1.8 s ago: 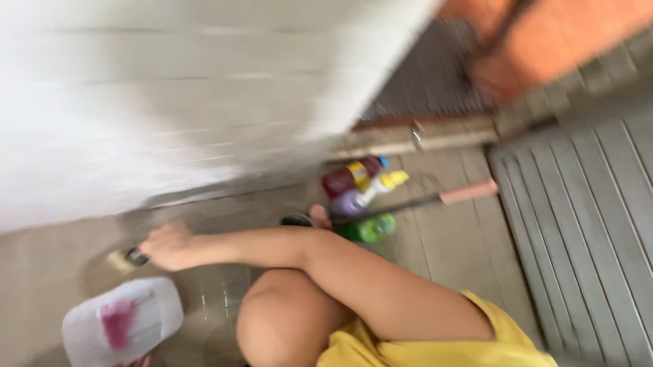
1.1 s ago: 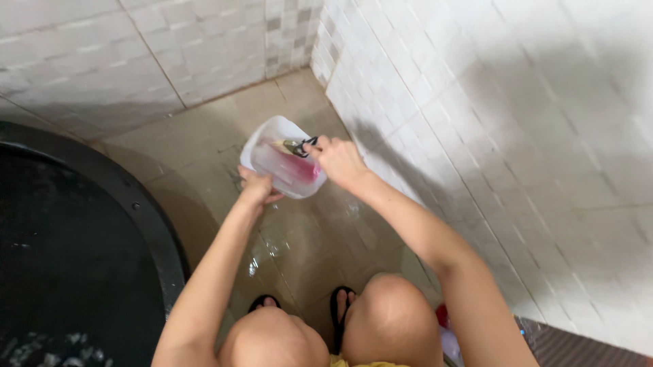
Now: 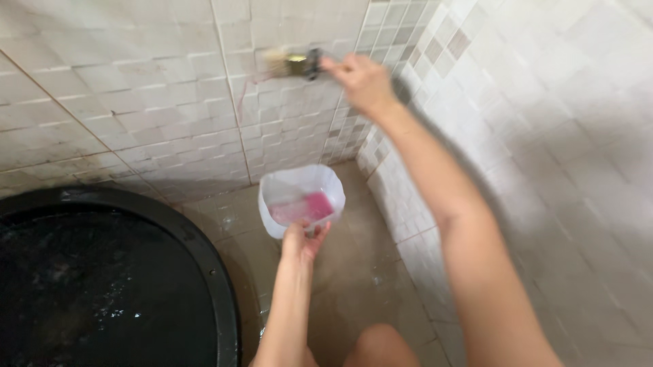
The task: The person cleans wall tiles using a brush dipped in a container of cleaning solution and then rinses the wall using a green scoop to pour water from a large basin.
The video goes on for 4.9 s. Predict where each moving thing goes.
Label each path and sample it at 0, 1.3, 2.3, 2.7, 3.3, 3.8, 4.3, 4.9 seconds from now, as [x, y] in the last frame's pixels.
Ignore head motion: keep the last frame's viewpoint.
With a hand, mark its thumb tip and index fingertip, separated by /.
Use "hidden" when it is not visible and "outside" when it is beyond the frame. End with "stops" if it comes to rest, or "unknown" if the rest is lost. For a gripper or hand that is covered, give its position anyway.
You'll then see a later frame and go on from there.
translucent white plastic container: [301, 200] [258, 208] [243, 209] [240, 210] [249, 207] [243, 203] [243, 200] [247, 199]
paintbrush with black cord: [294, 64] [319, 140] [337, 124] [301, 135] [304, 121] [401, 65] [362, 148] [295, 200]
left hand: [307, 222]/[302, 220] [276, 227]/[271, 231] [262, 226]/[260, 229] [258, 228]/[255, 230] [266, 226]/[263, 229] [262, 226]/[258, 228] [262, 224]/[258, 220] [267, 222]/[263, 222]
right hand: [347, 72]/[325, 61] [343, 153]/[328, 141] [354, 142]/[346, 128] [327, 153]/[324, 141] [324, 145]/[328, 133] [394, 93]/[400, 86] [357, 164]/[359, 164] [308, 203]/[312, 202]

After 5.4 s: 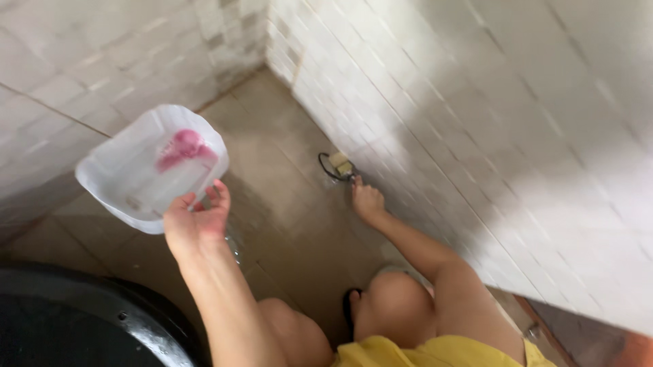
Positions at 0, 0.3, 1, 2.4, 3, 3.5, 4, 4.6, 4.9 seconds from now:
translucent white plastic container: [153, 167] [193, 165] [313, 195] [350, 263] [350, 257] [349, 264] [351, 264] [370, 270] [377, 277]
paintbrush with black cord: [345, 168] [374, 205] [335, 205] [382, 297] [384, 293] [378, 296] [378, 297] [386, 294] [392, 298]
left hand: [189, 195]/[186, 194] [226, 191]/[220, 187] [310, 220]/[309, 219] [345, 293]/[339, 284] [345, 290]/[342, 282] [349, 293]/[343, 284] [350, 294]/[346, 287] [365, 298]/[362, 290] [371, 302]/[366, 294]
right hand: [353, 187]/[360, 178] [386, 217]/[388, 215] [363, 208]/[352, 199] [411, 299]/[408, 279] [405, 301]/[403, 282] [412, 299]/[403, 282] [411, 303]/[405, 285] [422, 301]/[417, 284] [424, 304]/[421, 288]

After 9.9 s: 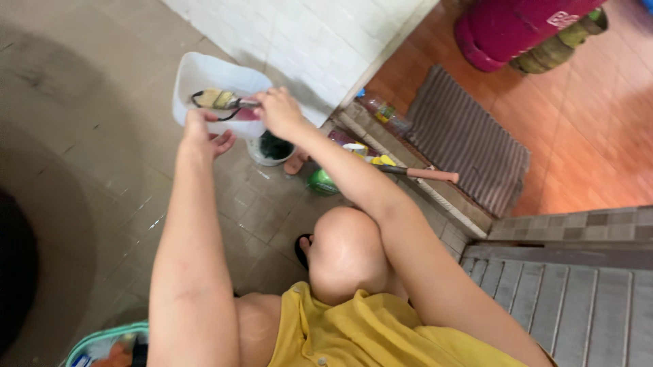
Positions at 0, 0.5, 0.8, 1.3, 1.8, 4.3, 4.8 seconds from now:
translucent white plastic container: [221, 95] [171, 90] [172, 89] [196, 87] [200, 49] [276, 64] [287, 67]
paintbrush with black cord: [225, 100] [174, 92] [176, 92] [206, 89] [243, 86] hidden hidden
round plastic tub with green scouring pad: [271, 144] [273, 139] [256, 168] [261, 181] stops
left hand: [211, 115]/[212, 121] [171, 112]/[172, 115] [161, 114]/[166, 113] [183, 108]/[182, 110] [200, 80]/[165, 81] [258, 74]/[263, 81] [270, 80]/[274, 86]
right hand: [255, 110]/[252, 96] [287, 122]/[284, 118] [270, 145]/[260, 140] [243, 90]/[241, 81] [272, 81]/[267, 74] unknown

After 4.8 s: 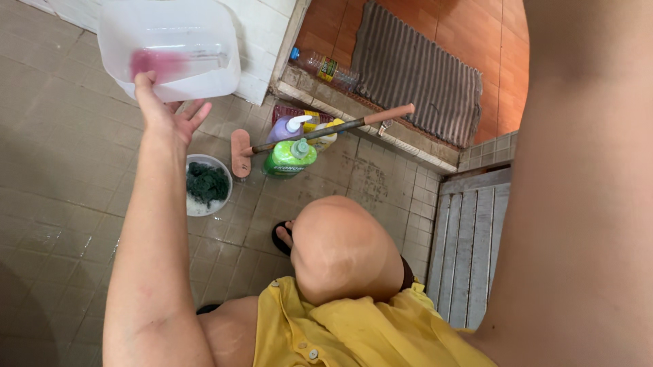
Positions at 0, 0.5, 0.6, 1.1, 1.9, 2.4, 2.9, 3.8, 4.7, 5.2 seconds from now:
translucent white plastic container: [169, 49] [166, 59] [167, 59] [168, 75] [157, 63] [132, 73] [105, 81] [97, 80] [77, 72] [120, 65]
paintbrush with black cord: hidden hidden outside outside [156, 84] [145, 88] [123, 95] [115, 93] [97, 85] [116, 79]
small metal wristwatch: [385, 126] [385, 126] [385, 126] [385, 126] [385, 126] [385, 126] [373, 102] [359, 70] [342, 63] hidden
left hand: [151, 72]/[167, 76] [138, 82]/[158, 84] [142, 81]/[158, 85] [144, 89]/[157, 103] [140, 94]/[159, 93] [118, 104]/[138, 98] [102, 110]/[119, 105] [95, 109]/[107, 106] [75, 101]/[91, 98] [93, 93]/[113, 93]

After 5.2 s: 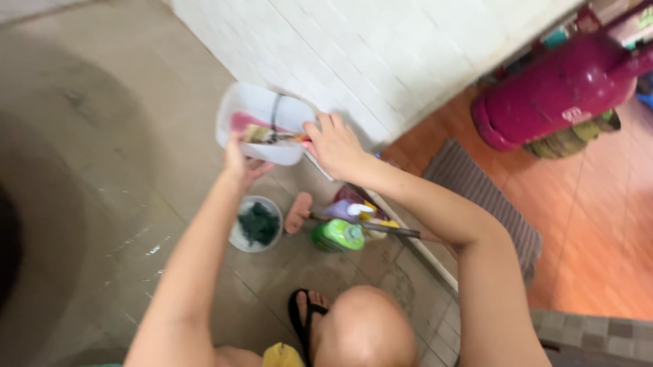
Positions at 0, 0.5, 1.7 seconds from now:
translucent white plastic container: [265, 123] [203, 115] [235, 144]
paintbrush with black cord: [267, 136] [244, 134] outside
left hand: [241, 133]/[249, 136] [193, 138]/[163, 133] [218, 144]/[215, 162]
right hand: [305, 148]/[307, 126] [268, 130]/[268, 119] outside

